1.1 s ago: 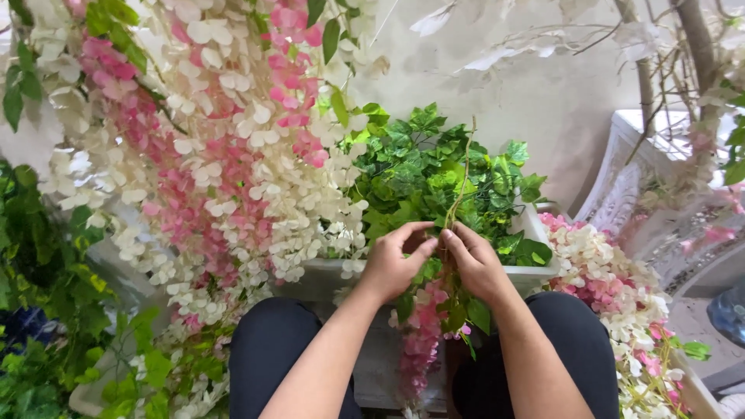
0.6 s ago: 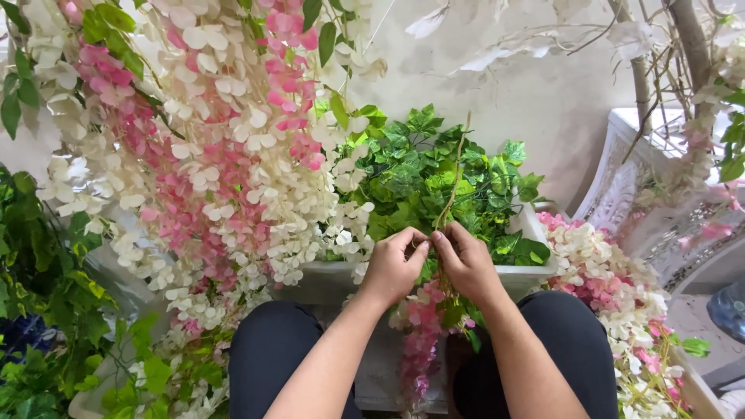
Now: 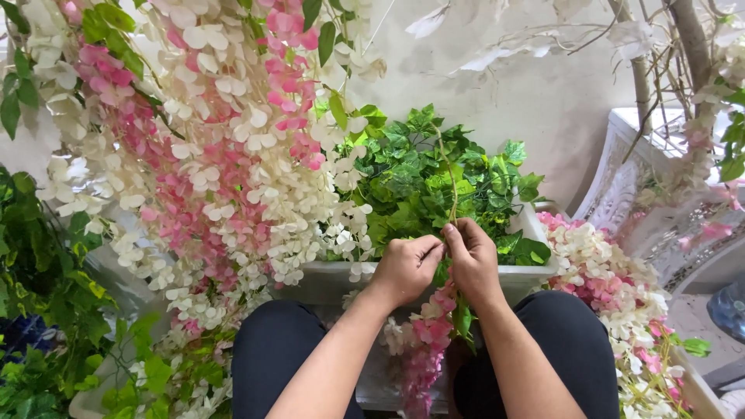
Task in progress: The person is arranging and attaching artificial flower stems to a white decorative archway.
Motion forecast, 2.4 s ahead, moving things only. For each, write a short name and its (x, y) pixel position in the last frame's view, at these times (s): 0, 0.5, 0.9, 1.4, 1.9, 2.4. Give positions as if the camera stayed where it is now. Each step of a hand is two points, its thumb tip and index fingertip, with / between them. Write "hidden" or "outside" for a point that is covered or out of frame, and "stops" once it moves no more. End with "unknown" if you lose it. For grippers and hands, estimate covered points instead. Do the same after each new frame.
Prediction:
pink artificial wisteria stem with green leaves: (446, 291) (470, 271) (443, 284) (430, 290) (422, 283) (428, 285)
left hand: (443, 247)/(441, 259) (459, 282)/(450, 291) (425, 261)/(427, 261) (427, 250)/(422, 246) (416, 236)/(422, 232) (426, 246)/(429, 247)
right hand: (449, 228)/(439, 236) (486, 198)/(477, 209) (455, 216)/(441, 217) (429, 233)/(419, 237) (439, 239)/(429, 228) (439, 227)/(438, 238)

